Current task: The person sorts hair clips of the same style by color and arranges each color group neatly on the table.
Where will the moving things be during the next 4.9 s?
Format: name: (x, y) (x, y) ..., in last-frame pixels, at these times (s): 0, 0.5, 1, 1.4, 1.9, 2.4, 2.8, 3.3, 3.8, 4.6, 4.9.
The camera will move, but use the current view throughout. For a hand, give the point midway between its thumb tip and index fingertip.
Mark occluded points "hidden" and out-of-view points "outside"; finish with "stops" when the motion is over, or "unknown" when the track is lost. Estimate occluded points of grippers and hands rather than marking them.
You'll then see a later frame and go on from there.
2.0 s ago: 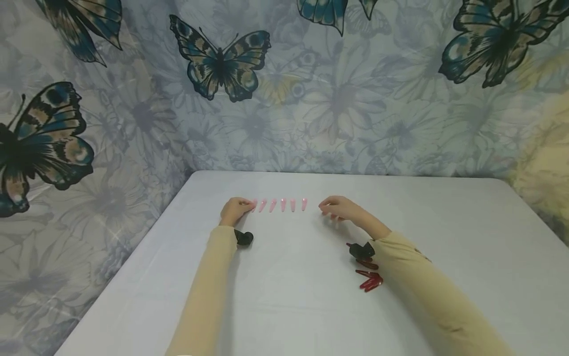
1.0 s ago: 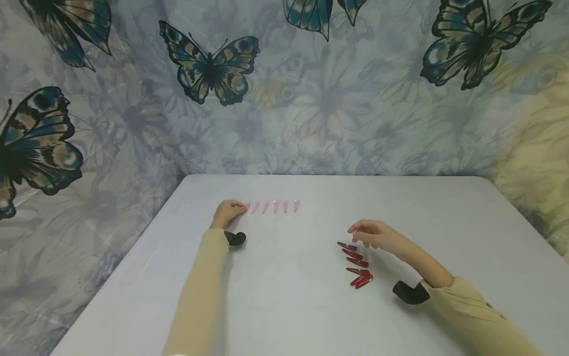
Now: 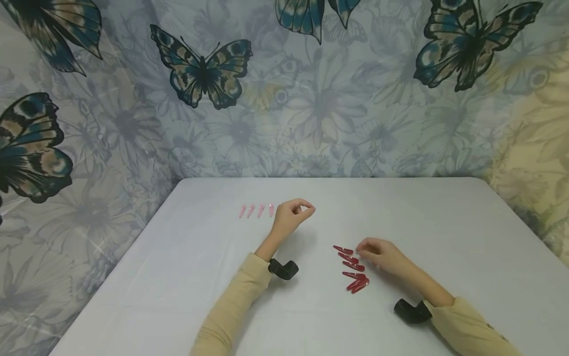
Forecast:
red hair clip: (343, 249) (343, 249) (345, 249) (346, 249) (341, 246) (329, 240) (298, 226) (247, 230) (239, 233) (234, 235) (233, 235)
left hand: (322, 209) (347, 234) (349, 243) (354, 250) (348, 248) (338, 240) (308, 225) (255, 230) (246, 233) (241, 234) (241, 234)

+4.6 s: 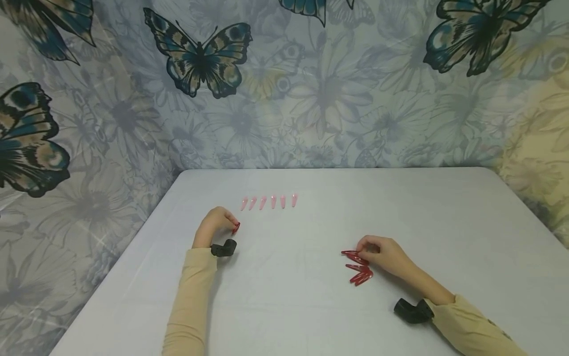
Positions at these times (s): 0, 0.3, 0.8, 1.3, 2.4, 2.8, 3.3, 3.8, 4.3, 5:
red hair clip: (351, 253) (351, 252) (352, 245) (351, 246) (355, 238) (353, 241) (360, 239) (339, 236) (322, 217) (288, 208)
right hand: (367, 254) (366, 255) (365, 249) (366, 250) (368, 242) (366, 245) (368, 245) (349, 231) (325, 212) (294, 206)

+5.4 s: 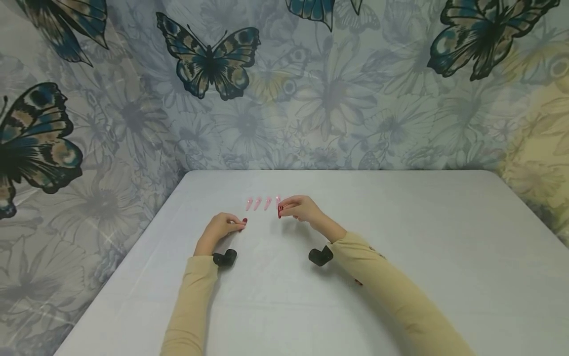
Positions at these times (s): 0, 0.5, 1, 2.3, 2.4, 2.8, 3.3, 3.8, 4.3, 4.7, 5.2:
red hair clip: (280, 211) (260, 217) (254, 222) stops
right hand: (286, 210) (268, 216) (262, 221) (259, 221) (259, 221) (260, 221) (263, 225) (264, 220) (285, 211) (314, 216) (351, 223)

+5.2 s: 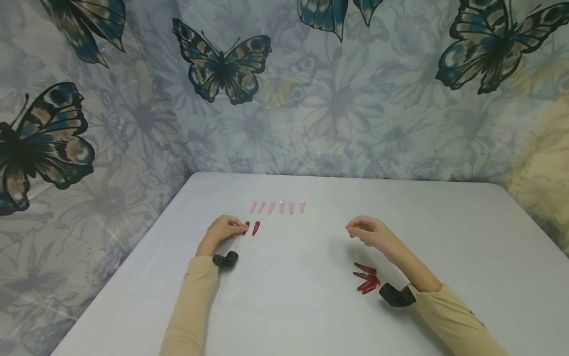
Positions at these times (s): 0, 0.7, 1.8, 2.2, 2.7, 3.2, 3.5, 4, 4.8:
red hair clip: (365, 268) (365, 268) (360, 252) (358, 252) (364, 249) (363, 250) (362, 252) (355, 251) (297, 213)
right hand: (356, 230) (371, 259) (373, 257) (367, 250) (365, 243) (366, 247) (365, 247) (361, 248) (304, 212)

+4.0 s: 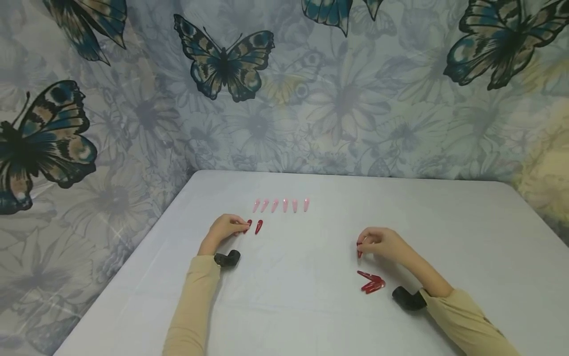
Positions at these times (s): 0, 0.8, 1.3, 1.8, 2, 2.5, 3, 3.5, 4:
red hair clip: (359, 251) (300, 212) (281, 216) (273, 219) (273, 219) (271, 224) stops
right hand: (366, 248) (308, 211) (288, 213) (281, 216) (281, 218) (280, 220) (279, 223) (279, 225) (285, 223)

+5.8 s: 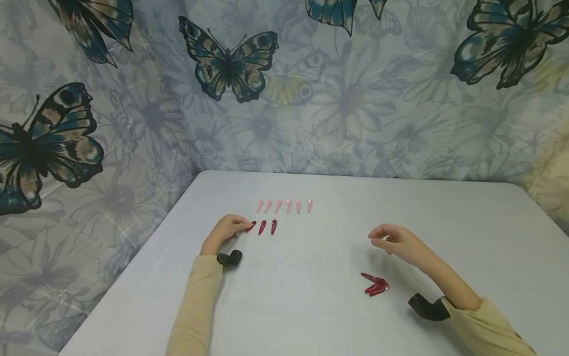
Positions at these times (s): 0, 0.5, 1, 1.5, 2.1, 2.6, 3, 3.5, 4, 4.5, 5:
red hair clip: (372, 278) (372, 278) (370, 277) (371, 273) (369, 271) (368, 268) (366, 268) (365, 270) (369, 263) (359, 254) (335, 230)
right hand: (377, 242) (382, 275) (388, 282) (386, 282) (384, 280) (381, 277) (378, 275) (376, 274) (383, 266) (375, 255) (343, 230)

